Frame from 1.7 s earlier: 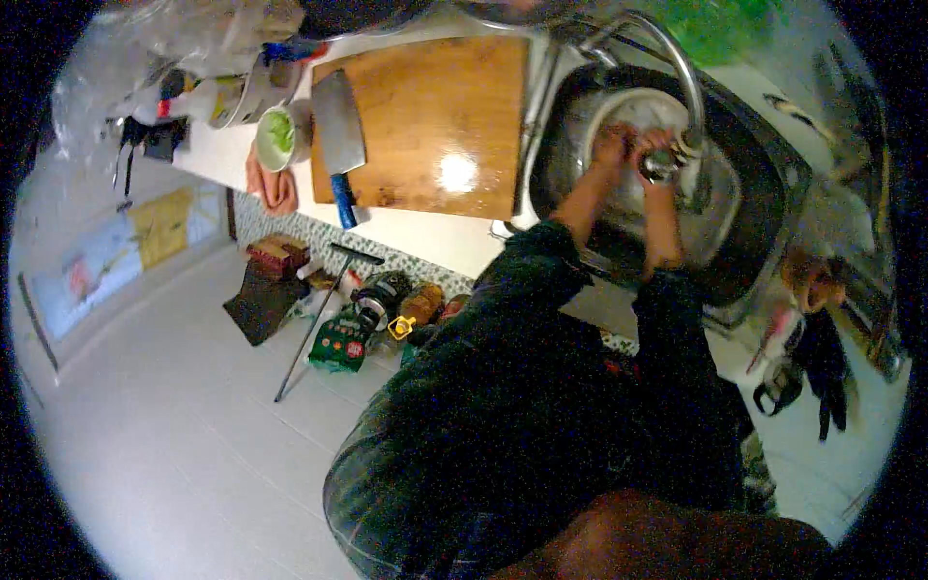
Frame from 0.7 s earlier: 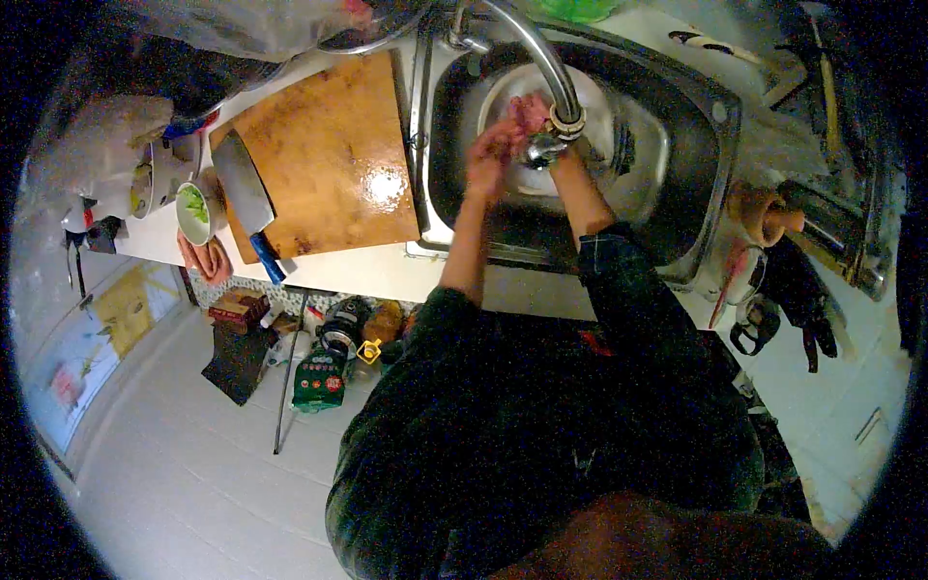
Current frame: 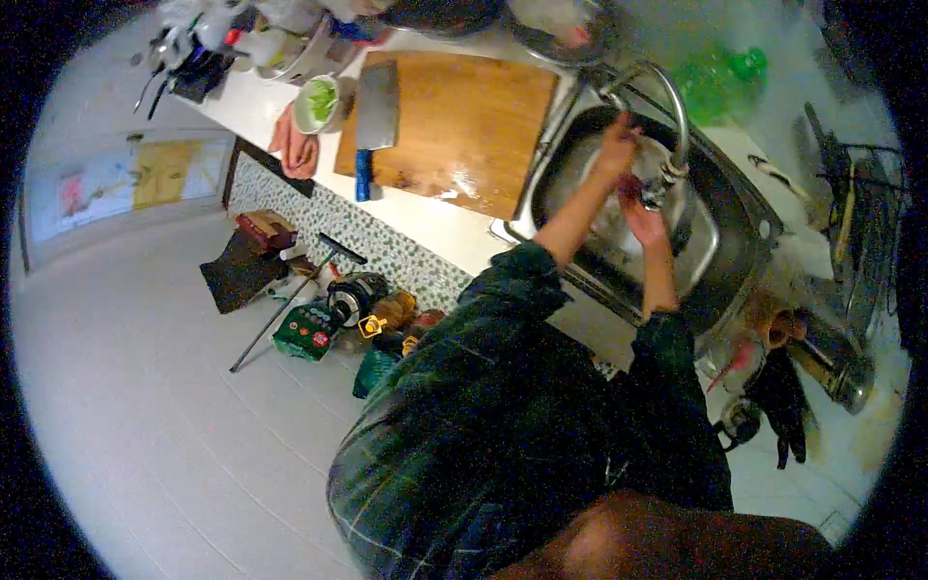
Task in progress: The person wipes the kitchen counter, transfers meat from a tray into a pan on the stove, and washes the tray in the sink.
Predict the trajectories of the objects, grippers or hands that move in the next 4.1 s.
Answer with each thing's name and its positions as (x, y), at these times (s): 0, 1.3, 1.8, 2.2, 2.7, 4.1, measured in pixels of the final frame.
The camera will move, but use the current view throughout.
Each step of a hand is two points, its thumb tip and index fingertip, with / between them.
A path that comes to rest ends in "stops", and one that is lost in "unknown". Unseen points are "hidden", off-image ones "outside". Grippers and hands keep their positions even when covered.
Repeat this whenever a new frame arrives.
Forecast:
metal spatula with black handle: hidden hidden (152, 92) (152, 87) hidden (178, 60)
left hand: (637, 136)/(631, 114) (252, 311)/(250, 305) (169, 213)/(172, 213) (156, 120)/(165, 119) (161, 97)/(164, 98) (161, 93)/(165, 95)
right hand: (649, 192)/(635, 179) (255, 210)/(252, 201) (158, 108)/(163, 113) (157, 94)/(158, 95) (124, 98)/(129, 93) (171, 76)/(177, 67)

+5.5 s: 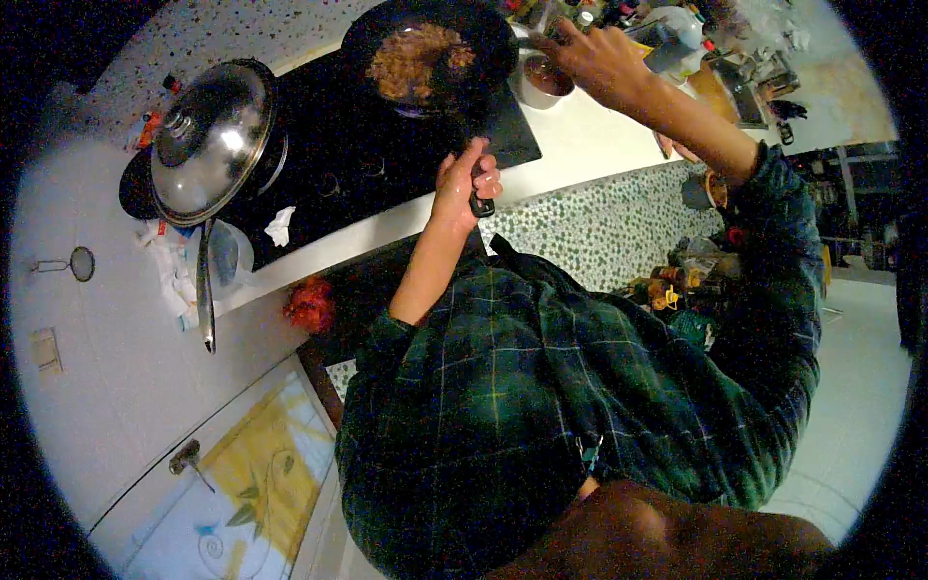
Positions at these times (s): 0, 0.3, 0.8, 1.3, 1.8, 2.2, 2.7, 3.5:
metal spatula with black handle: (522, 35) (522, 43) (522, 58) (501, 16) (514, 46) (489, 9) (549, 33) (552, 36)
right hand: (586, 58)/(545, 38) (547, 33)/(503, 11) (627, 60)/(578, 48) (543, 36)/(534, 21) (597, 54)/(561, 42) (557, 4)/outside (646, 37)/(592, 18) (641, 41)/(592, 24)

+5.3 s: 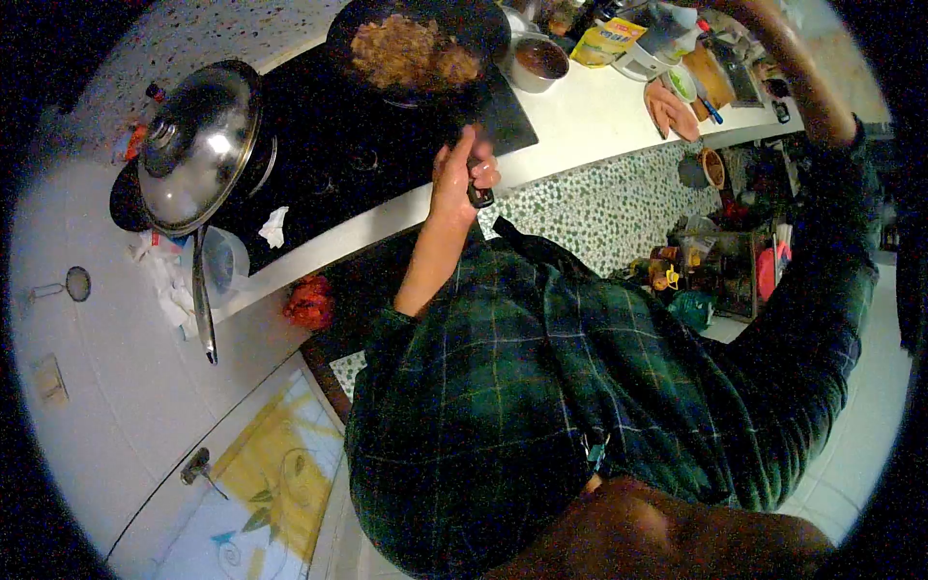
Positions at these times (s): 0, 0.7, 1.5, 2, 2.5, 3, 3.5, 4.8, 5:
metal spatula with black handle: hidden (506, 9) (498, 15) outside (480, 12) hidden hidden (542, 9) (525, 3)
right hand: outside (571, 17)/(558, 9) (617, 3)/outside outside (540, 31)/(500, 9) outside (613, 13)/(593, 1) (646, 11)/(625, 5) outside

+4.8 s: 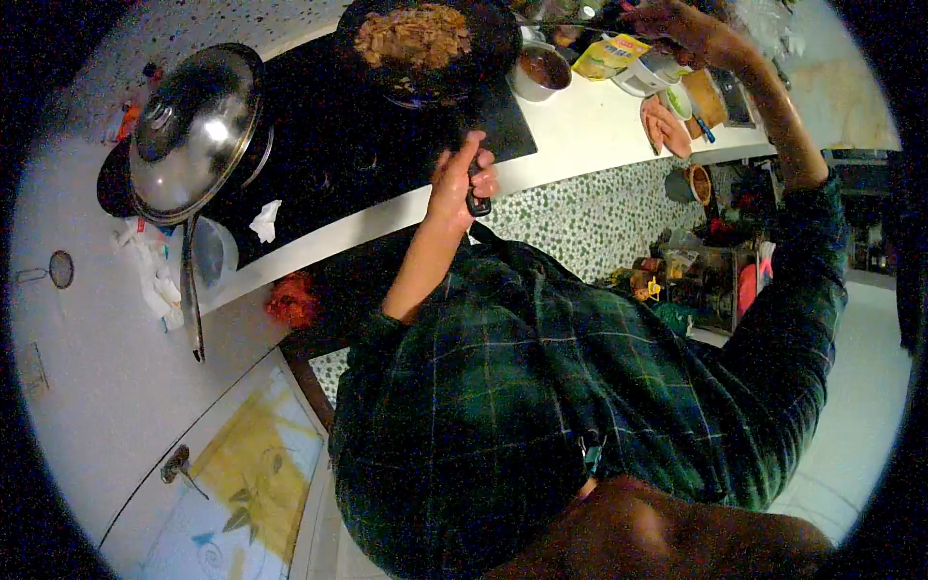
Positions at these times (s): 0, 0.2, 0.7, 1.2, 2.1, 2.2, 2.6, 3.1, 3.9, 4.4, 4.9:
black wok of sliced meat: (428, 43) (428, 39) (427, 42) (427, 43) (424, 48) (421, 51) (408, 53) stops
metal spatula with black handle: (558, 25) (539, 14) (509, 26) (532, 20) (555, 103) (544, 109) (559, 114) (599, 120) (585, 123) (561, 101) (542, 95)
left hand: (471, 137)/(485, 138) (474, 136)/(485, 138) (473, 137)/(485, 137) (475, 134)/(483, 136) (471, 135)/(488, 135) (471, 138)/(487, 138) (431, 140)/(426, 145) (368, 167)/(360, 142) (366, 167)/(353, 146) (296, 195)/(271, 189) (268, 228)/(260, 230)
right hand: (660, 36)/(639, 28) (614, 18)/(598, 6) (602, 32)/(573, 11) (595, 49)/(569, 26) (610, 159)/(605, 132) (599, 171)/(593, 147) (605, 184)/(597, 161) (624, 192)/(617, 168) (613, 192)/(605, 169) (603, 163)/(584, 140) (598, 117)/(564, 134)

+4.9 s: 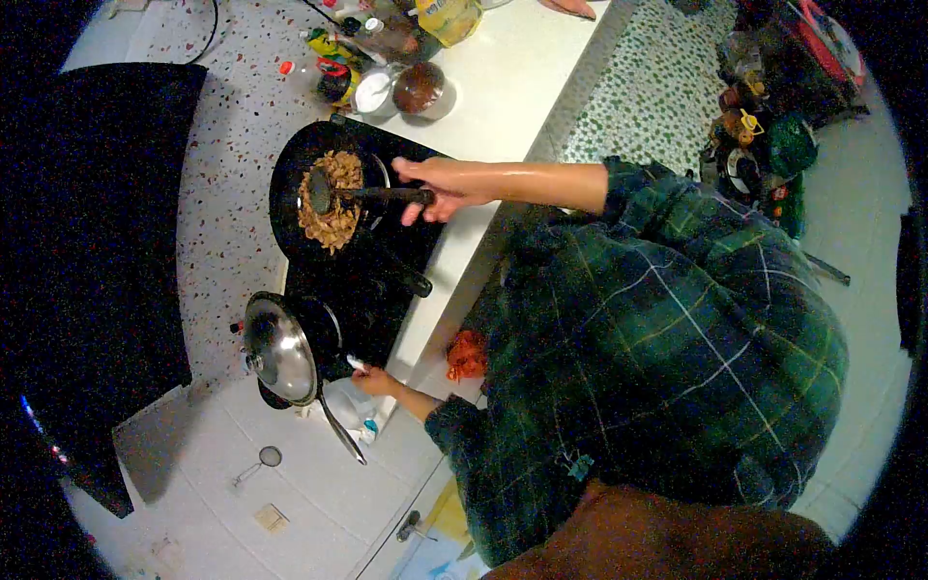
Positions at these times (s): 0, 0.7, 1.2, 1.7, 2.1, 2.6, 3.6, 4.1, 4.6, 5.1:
metal spatula with black handle: (365, 193) (389, 193) stops
white paper tissue: (355, 364) (519, 221) (495, 214) (553, 507) (552, 510) (599, 478) (484, 538) (368, 554) (341, 554) (332, 549)
left hand: (364, 366)/(361, 371) (486, 233)/(486, 228) (464, 230)/(457, 227) (463, 297)/(490, 275) (469, 307)/(483, 290) (464, 312)/(476, 292) (453, 341)/(452, 323) (413, 395)/(415, 376) (400, 410)/(403, 395) (398, 416)/(400, 401)
right hand: (399, 165)/(403, 201) (515, 200)/(512, 195) (505, 213)/(498, 193) (704, 405)/(590, 446) (645, 496)/(521, 535) (660, 489)/(551, 523) (489, 515)/(447, 501) (412, 564)/(405, 566) (359, 561)/(383, 564) (369, 572)/(374, 568)

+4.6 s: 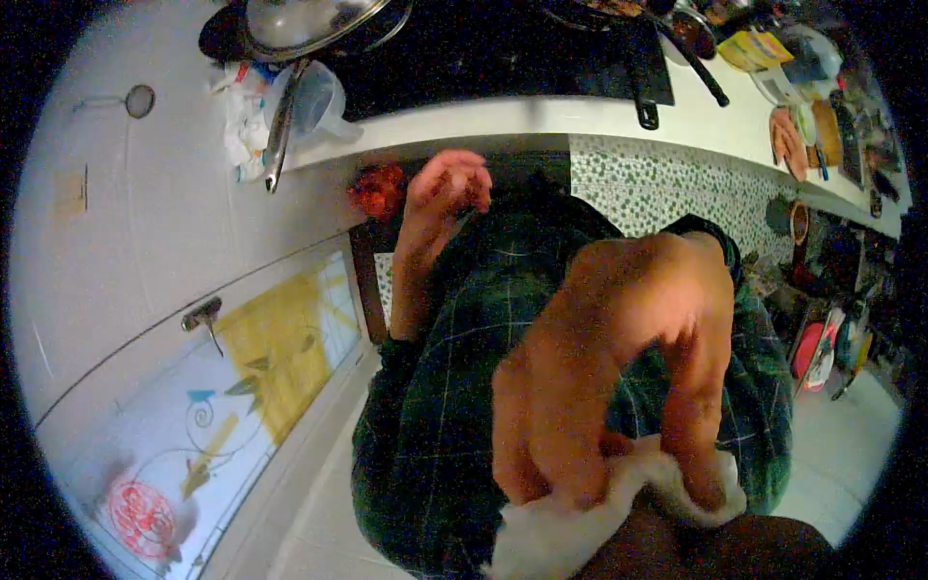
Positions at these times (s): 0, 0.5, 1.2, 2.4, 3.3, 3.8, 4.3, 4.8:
black wok of sliced meat: (603, 7) (603, 7) (603, 7) (603, 7) (603, 7) outside outside outside
metal spatula with black handle: (683, 51) (683, 51) (683, 51) (683, 51) (683, 51) (681, 32) (677, 11) outside
white paper tissue: (616, 500) (562, 497) (696, 420) (467, 172) (399, 126) stops
left hand: (460, 172)/(475, 161) (440, 176)/(455, 162) (454, 173)/(469, 162) (449, 166)/(447, 154) (401, 150)/(380, 144) unknown
right hand: (738, 493)/(556, 512) (711, 527)/(488, 527) (732, 473)/(624, 498) (461, 162)/(459, 154) (720, 84)/(721, 48) unknown

